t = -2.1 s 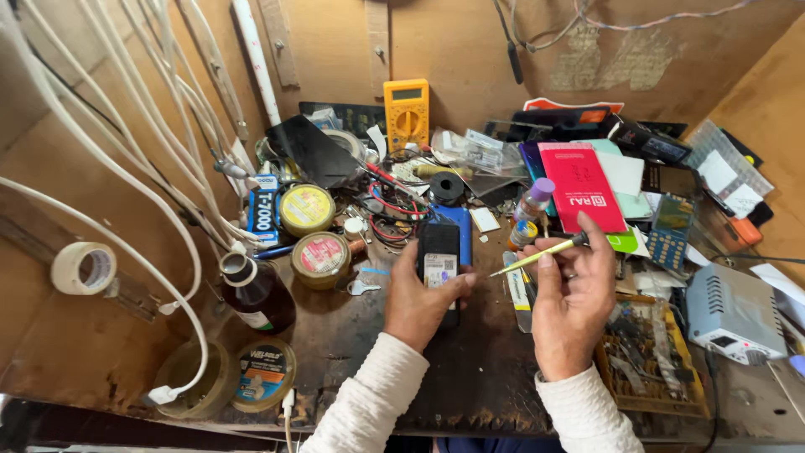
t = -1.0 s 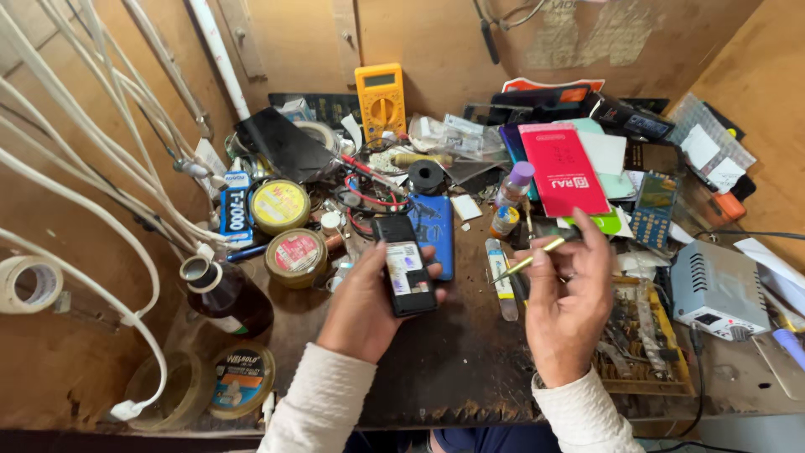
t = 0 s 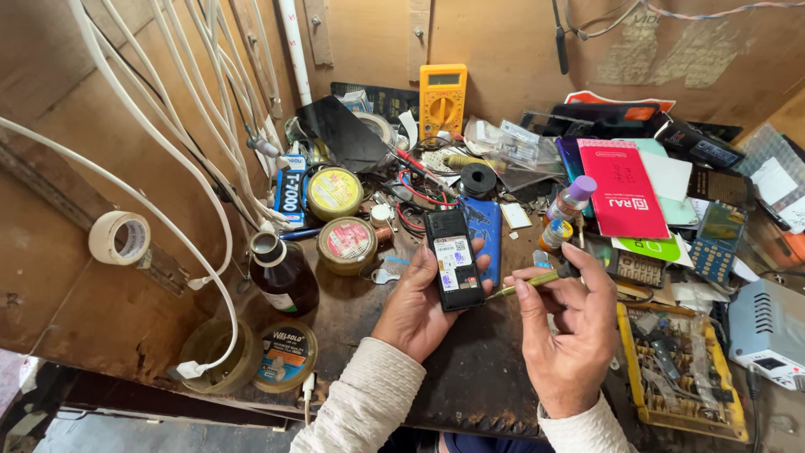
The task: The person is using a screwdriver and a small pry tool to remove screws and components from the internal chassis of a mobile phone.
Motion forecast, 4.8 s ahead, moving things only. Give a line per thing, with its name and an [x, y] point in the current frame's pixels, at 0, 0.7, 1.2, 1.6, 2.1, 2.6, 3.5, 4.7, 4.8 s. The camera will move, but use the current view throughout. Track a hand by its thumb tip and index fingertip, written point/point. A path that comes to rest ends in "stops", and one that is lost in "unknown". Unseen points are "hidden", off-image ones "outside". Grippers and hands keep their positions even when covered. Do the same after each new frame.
yellow-green screwdriver with black cap: [528, 283] [513, 287] [518, 282] [515, 282] [513, 272] [507, 275] [538, 272] [474, 292] [471, 291]
right hand: [522, 284]/[569, 248] [499, 294]/[528, 258] [513, 283]/[537, 244] [520, 280]/[535, 240] [498, 279]/[520, 237] [517, 272]/[522, 234] [535, 274]/[573, 231] [458, 300]/[486, 263] [463, 304]/[484, 266]

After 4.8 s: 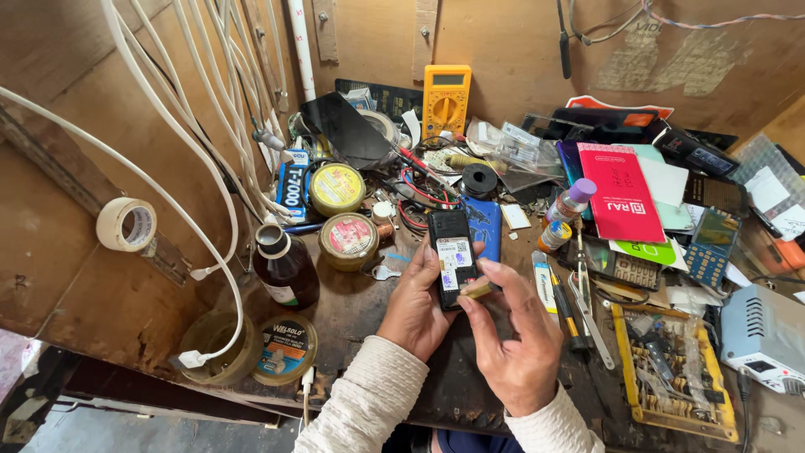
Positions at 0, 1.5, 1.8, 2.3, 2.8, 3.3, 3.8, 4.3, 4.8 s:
black mobile phone with white label: [454, 259] [459, 261] [459, 261] [460, 261] [461, 262] [462, 260] [537, 237] [569, 222] [566, 215]
yellow-green screwdriver with black cap: [477, 288] [481, 280] [483, 276] [484, 277] [485, 278] [524, 278] [621, 307] [632, 315] [602, 330]
left hand: [431, 246]/[451, 224] [437, 247]/[451, 222] [439, 250]/[450, 225] [438, 249]/[455, 227] [437, 248]/[453, 225] [438, 249]/[455, 226] [550, 254]/[536, 193] [574, 255]/[540, 190] [574, 248]/[543, 188]
right hand: [467, 301]/[490, 263] [489, 283]/[493, 245] [490, 277]/[489, 245] [485, 286]/[494, 243] [481, 276]/[493, 243] [529, 282]/[566, 236] [624, 308]/[680, 275] [639, 316]/[692, 285] [608, 336]/[649, 309]

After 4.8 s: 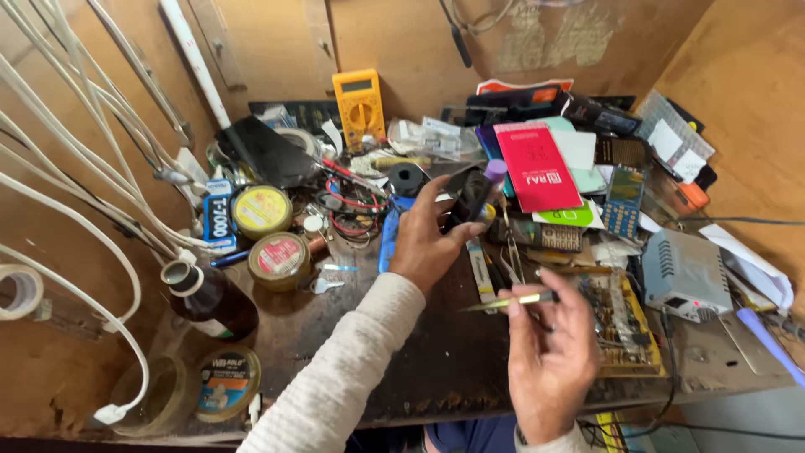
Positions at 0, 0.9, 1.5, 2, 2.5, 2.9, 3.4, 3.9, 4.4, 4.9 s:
black mobile phone with white label: [470, 199] [438, 214] [396, 254] [391, 259] [393, 260] [392, 262] [394, 263] [397, 263] stops
yellow-green screwdriver with black cap: [511, 301] [523, 300] [506, 267] [461, 253] hidden hidden hidden hidden [439, 251] [439, 251]
flat metal pry tool with white, blue and yellow label: [481, 273] [481, 273] [481, 273] [481, 273] [481, 273] [467, 257] [465, 260] [473, 241] [461, 260] [441, 260]
left hand: [484, 228]/[447, 176] [456, 221]/[439, 185] [381, 245]/[396, 225] [372, 247]/[391, 229] [330, 239]/[389, 228] [330, 239]/[388, 230] [349, 241]/[391, 231] [355, 241]/[393, 233] [367, 244]/[393, 231] [375, 247]/[390, 232]
right hand: [517, 305]/[546, 272] [524, 308]/[550, 292] [531, 259]/[538, 262] [469, 280]/[492, 277] [474, 277]/[494, 267] [472, 279]/[489, 268] [473, 274]/[491, 281] [479, 260]/[483, 226] [464, 252]/[453, 258] [434, 252]/[437, 248]

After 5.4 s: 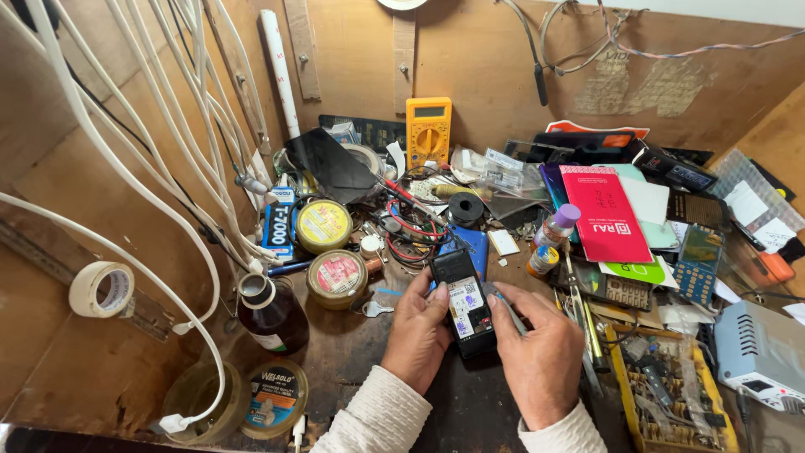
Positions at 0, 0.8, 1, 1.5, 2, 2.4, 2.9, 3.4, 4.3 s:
flat metal pry tool with white, blue and yellow label: [507, 311] [505, 312] [508, 318] [515, 311] [513, 327] [502, 328] [514, 334] [524, 336] [552, 307]
right hand: [495, 299]/[500, 283] [496, 297]/[494, 292] [496, 299]/[494, 292] [501, 301]/[506, 287] [501, 314]/[504, 298] [493, 315]/[497, 302] [505, 316]/[501, 311] [517, 316]/[510, 306] [530, 318]/[540, 322]

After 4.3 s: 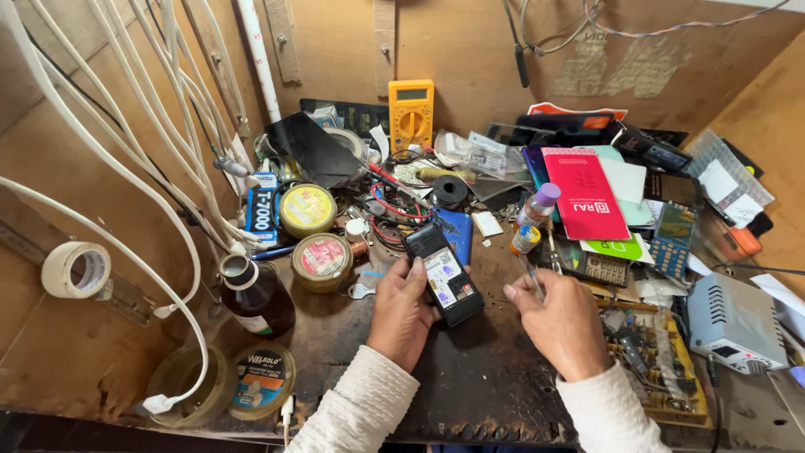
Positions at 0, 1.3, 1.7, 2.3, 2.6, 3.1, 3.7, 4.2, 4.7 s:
black mobile phone with white label: [443, 274] [446, 272] [446, 284] [473, 268] [451, 286] [452, 291] [452, 290] [452, 286] [463, 299]
flat metal pry tool with white, blue and yellow label: [535, 281] [498, 292] [515, 283] [502, 281] [495, 280] [485, 279] [481, 273] [486, 274] [491, 275]
left hand: [420, 257]/[437, 247] [433, 265]/[436, 241] [444, 280]/[454, 247] [406, 253]/[441, 249] [394, 251]/[431, 237] [401, 252]/[432, 240] [406, 252]/[435, 242] [409, 253]/[440, 242] [413, 254]/[448, 246]
right hand: [513, 292]/[523, 296] [484, 283]/[489, 262] [516, 265]/[516, 266] [516, 285]/[520, 298] [517, 293]/[504, 298] [470, 271]/[474, 257] [465, 266]/[466, 250] [466, 268]/[466, 253] [476, 269]/[477, 268]

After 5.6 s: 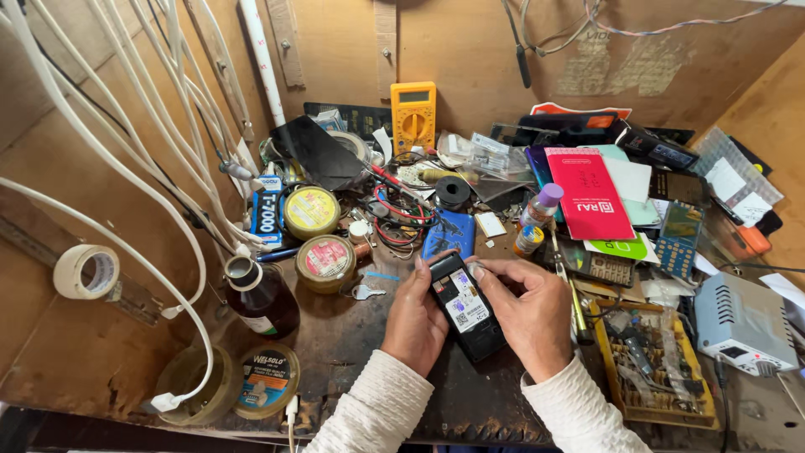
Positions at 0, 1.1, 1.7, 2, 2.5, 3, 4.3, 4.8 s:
black mobile phone with white label: [468, 306] [463, 306] [464, 303] [461, 303] [457, 299] [458, 300] [449, 286] [453, 303]
flat metal pry tool with white, blue and yellow label: [494, 277] [486, 274] [502, 288] [509, 308] [510, 311] [511, 314] [505, 287] [487, 285]
left hand: [417, 258]/[452, 251] [416, 260]/[451, 254] [409, 258]/[447, 251] [405, 258]/[444, 250] [405, 257]/[441, 248] [400, 258]/[440, 248] [413, 261]/[454, 252] [403, 264]/[441, 245]
right hand: [479, 273]/[480, 264] [470, 266]/[474, 255] [494, 273]/[488, 272] [498, 302]/[501, 291] [491, 303]/[490, 290] [502, 295]/[492, 293] [498, 293]/[493, 277] [477, 277]/[477, 261]

